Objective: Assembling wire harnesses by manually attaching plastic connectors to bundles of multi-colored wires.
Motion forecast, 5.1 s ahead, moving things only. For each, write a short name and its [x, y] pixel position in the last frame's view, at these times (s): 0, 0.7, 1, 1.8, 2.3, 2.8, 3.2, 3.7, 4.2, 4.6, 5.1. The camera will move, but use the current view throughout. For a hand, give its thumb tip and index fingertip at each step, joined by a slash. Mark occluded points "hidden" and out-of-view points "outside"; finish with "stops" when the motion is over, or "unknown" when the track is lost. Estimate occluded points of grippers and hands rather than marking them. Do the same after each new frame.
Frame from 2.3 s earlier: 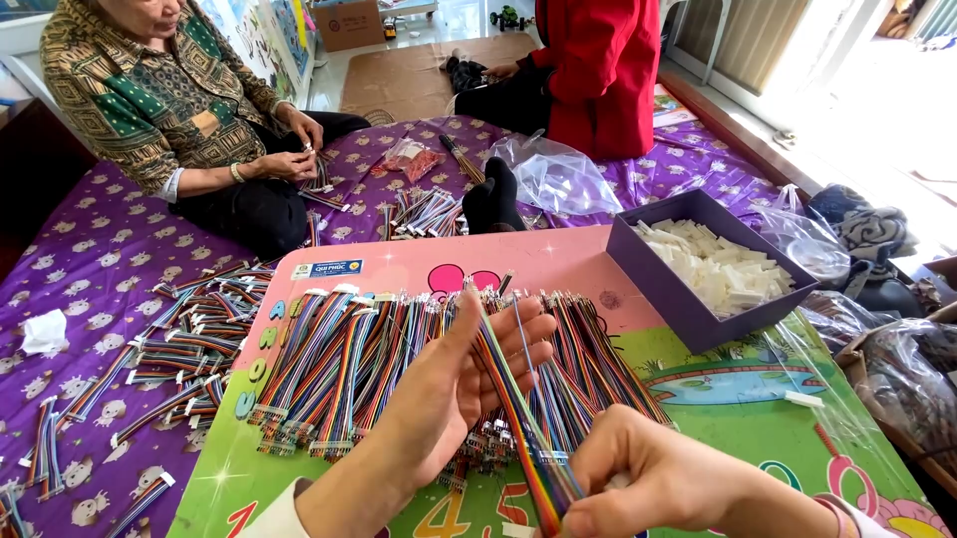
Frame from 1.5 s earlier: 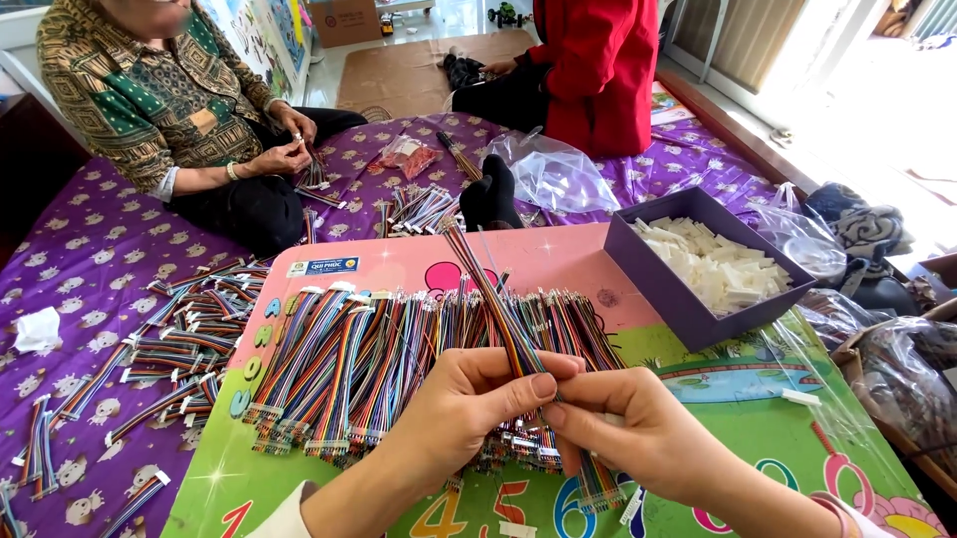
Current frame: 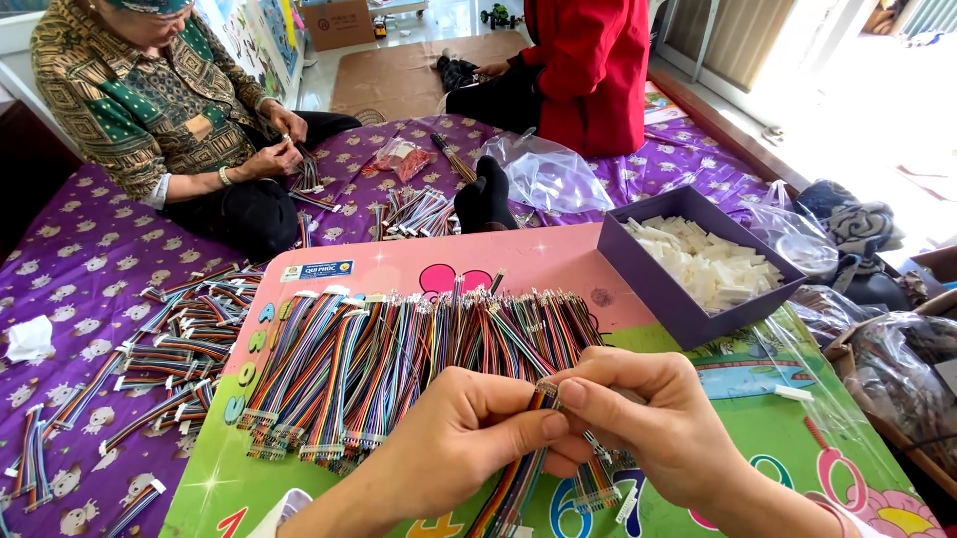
rainbow ribbon wire bundle: [517, 471] [547, 398] [514, 482] [520, 478] [520, 477] [542, 394] [471, 448] [530, 406] [528, 407] [500, 443] [521, 419]
white plastic connector: hidden hidden hidden hidden hidden hidden [575, 380] [571, 383] [548, 386] [555, 393] [560, 410]
handful of white plastic connectors: hidden hidden hidden hidden hidden hidden [611, 414] [615, 415] [608, 408] [603, 402] [597, 395]
left hand: [557, 431]/[574, 446] [555, 426]/[570, 430] [557, 426]/[566, 440] [563, 438]/[581, 443] [567, 442]/[587, 445] [547, 411]/[560, 415] [532, 400]/[540, 415] [540, 422]/[552, 433] [539, 423]/[548, 438] [539, 428]/[551, 436] [538, 431]/[550, 441]
right hand: [574, 391]/[554, 396] [574, 389]/[549, 388] [582, 384]/[557, 386] [566, 391]/[557, 413] [561, 398]/[546, 413] [571, 374]/[566, 390] [607, 367]/[543, 344] [577, 383]/[562, 382] [562, 370]/[546, 348] [558, 393]/[540, 394] [564, 410]/[528, 393]

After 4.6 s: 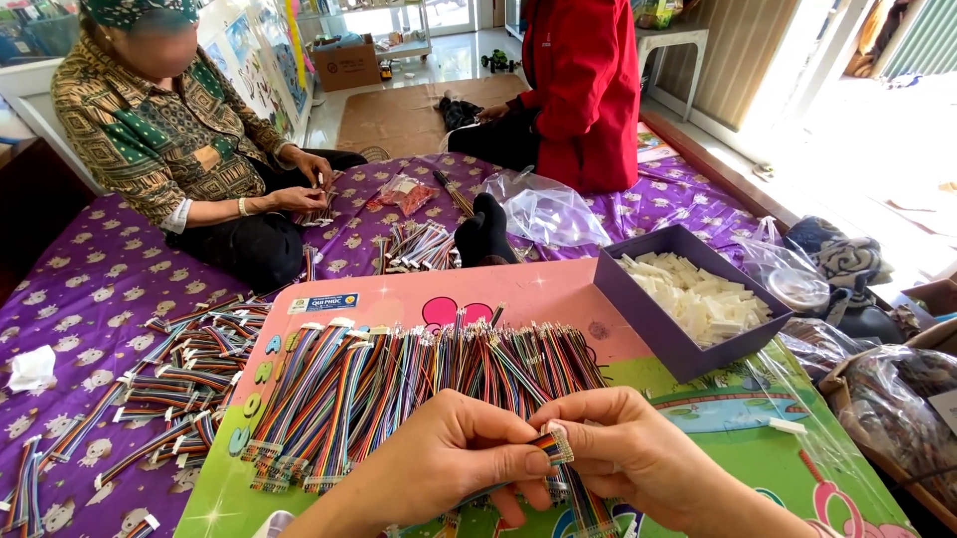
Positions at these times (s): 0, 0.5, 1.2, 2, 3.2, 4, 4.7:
rainbow ribbon wire bundle: [501, 481] [522, 456] [460, 485] [510, 443] [516, 426] [483, 463] [479, 465]
white plastic connector: [555, 429] [560, 447] [542, 426] [535, 434] [541, 418] [543, 424] [548, 416]
handful of white plastic connectors: [603, 439] [596, 432] [606, 422] [596, 433] [602, 422] stops
left hand: [539, 466]/[551, 474] [538, 470]/[550, 480] [515, 462]/[515, 481] [509, 468]/[506, 487] [522, 451]/[511, 478] [508, 438]/[494, 475] [507, 419]/[514, 439]
right hand: [558, 429]/[540, 430] [564, 447]/[528, 429] [560, 438]/[536, 415] [554, 444]/[535, 424] [552, 427]/[536, 399] [553, 431]/[538, 416] [560, 424]/[543, 402]

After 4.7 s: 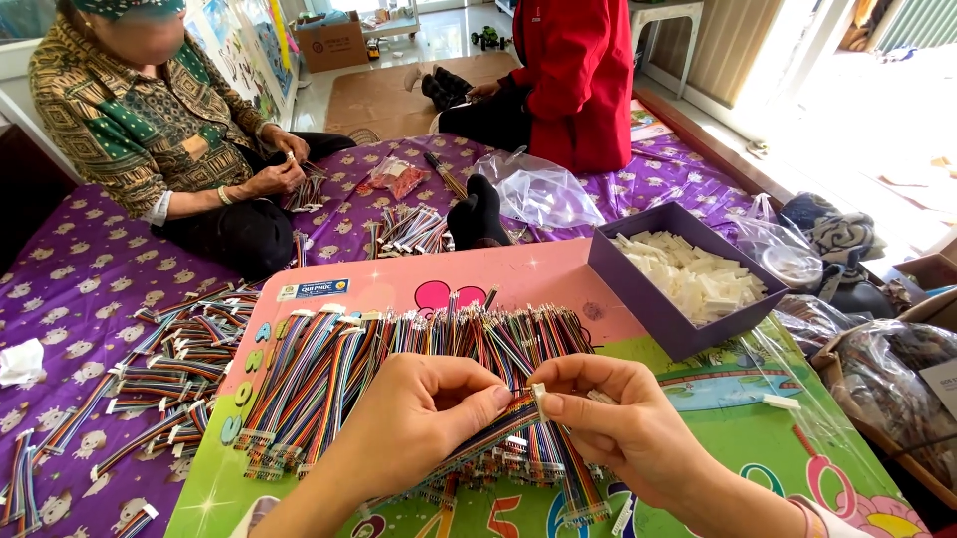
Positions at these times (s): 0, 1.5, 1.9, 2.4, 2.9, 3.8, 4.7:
rainbow ribbon wire bundle: [471, 445] [509, 410] [506, 407] [506, 405] [504, 402] [495, 405] hidden
left hand: [499, 400]/[505, 419] [506, 433]/[495, 457] [504, 421]/[494, 450] [507, 417]/[505, 446] [515, 415]/[504, 426] [511, 417]/[500, 428] [414, 369]/[435, 350]
right hand: [552, 404]/[535, 383] [548, 409]/[533, 389] [539, 415]/[530, 401] [543, 404]/[530, 386] [541, 399]/[529, 379] [539, 403]/[527, 385] [563, 426]/[586, 445]

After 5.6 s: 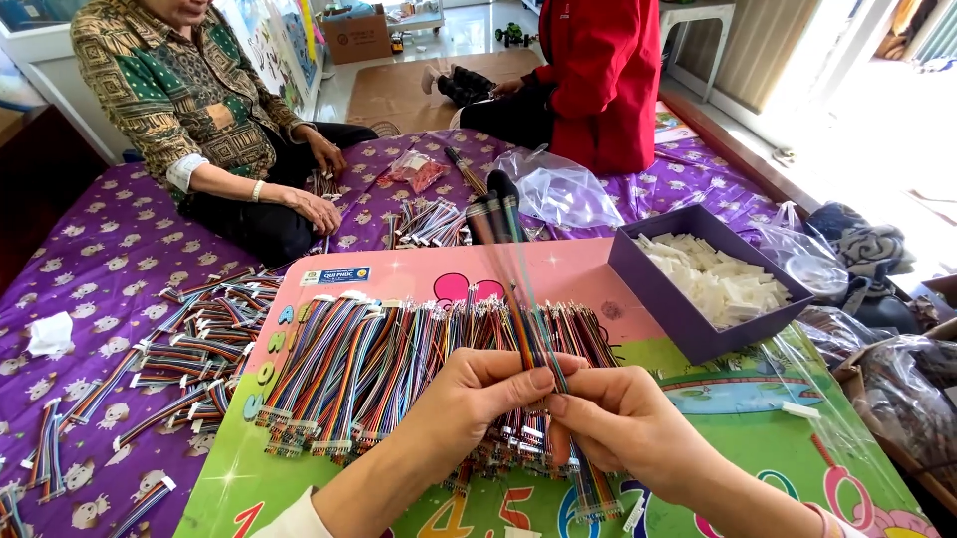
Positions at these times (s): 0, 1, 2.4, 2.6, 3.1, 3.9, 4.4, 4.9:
rainbow ribbon wire bundle: [523, 321] [484, 377] [556, 387] [554, 386] [510, 461] [470, 449] [482, 468] [464, 452]
white plastic connector: hidden hidden hidden hidden hidden [540, 391] [551, 421] [557, 405]
handful of white plastic connectors: hidden hidden hidden hidden [615, 443] [634, 450] [608, 408] [610, 395]
left hand: [549, 383]/[580, 372] [470, 298]/[499, 295] [578, 405]/[591, 406] [567, 402]/[578, 415] [583, 422]/[597, 427] [540, 421]/[551, 433] [550, 462]/[560, 472] [534, 435]/[534, 455]
right hand: [558, 403]/[553, 432] [516, 490]/[554, 521] [591, 356]/[580, 370] [584, 364]/[576, 373] [592, 380]/[540, 357] [572, 399]/[548, 403] [569, 429]/[554, 433] [576, 416]/[560, 406]

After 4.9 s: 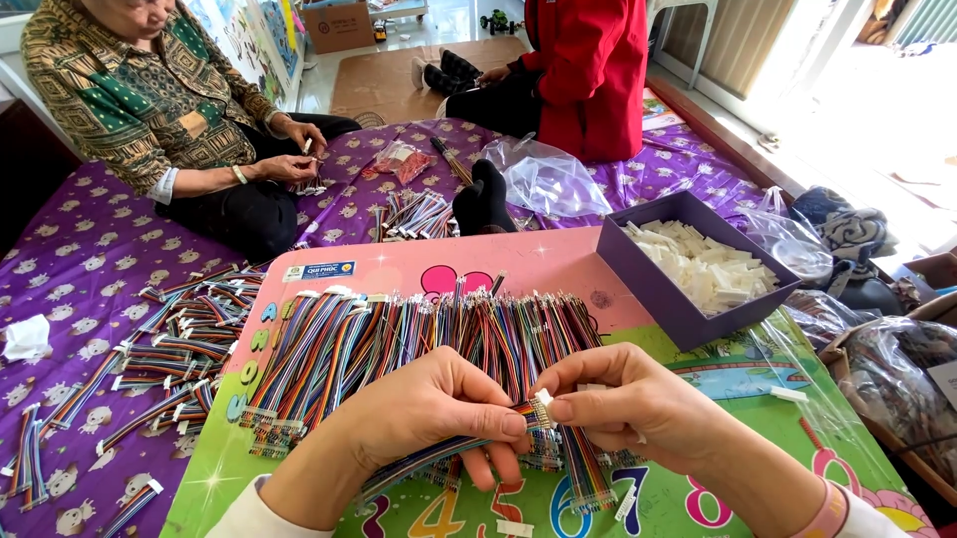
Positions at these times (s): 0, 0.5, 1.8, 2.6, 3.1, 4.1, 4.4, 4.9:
rainbow ribbon wire bundle: [449, 450] [456, 446] [450, 453] [448, 453] [445, 455] [502, 400] [505, 396] [503, 404]
handful of white plastic connectors: [595, 389] [594, 394] [592, 395] [593, 397] [587, 408] [591, 394] [591, 393] [585, 405]
left hand: [519, 431]/[519, 452] [513, 435]/[511, 453] [518, 435]/[512, 453] [515, 431]/[515, 448] [509, 434]/[503, 455] [499, 417]/[487, 445] [511, 415]/[500, 447] [503, 419]/[494, 451]
right hand: [562, 410]/[546, 400] [556, 407]/[543, 398] [555, 407]/[540, 402] [548, 411]/[535, 400] [537, 420]/[528, 410] [545, 399]/[532, 382] [547, 397]/[535, 375] [536, 417]/[524, 398]

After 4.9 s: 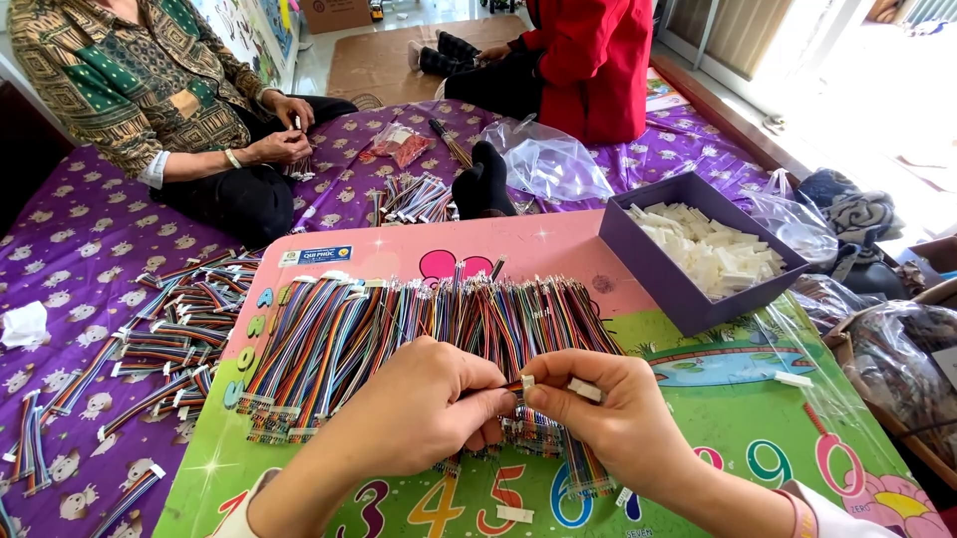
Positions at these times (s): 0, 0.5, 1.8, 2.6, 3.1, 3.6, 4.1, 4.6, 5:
rainbow ribbon wire bundle: [501, 389] [496, 384] [265, 358] stops
rainbow ribbon wire bundle: hidden hidden hidden [562, 346] [527, 302] [486, 359] [498, 458] [506, 468] [505, 471]
white plastic connector: [528, 384] [532, 374] [326, 297] stops
handful of white plastic connectors: [585, 390] [589, 379] hidden hidden hidden hidden hidden [621, 380] [618, 381]
left hand: [500, 404]/[492, 436] [505, 403]/[499, 401] [439, 315]/[439, 294] [562, 428]/[543, 388] [535, 378]/[563, 361] [476, 322]/[508, 325] [544, 398]/[562, 399] [557, 418]/[568, 421] [555, 423]/[573, 421]
right hand: [534, 402]/[522, 384] [542, 387]/[530, 370] [604, 297]/[585, 296] [595, 394]/[554, 426] [541, 412]/[541, 422] [522, 472]/[558, 491] [586, 363]/[551, 351] [563, 382]/[559, 391] [564, 386]/[560, 393]

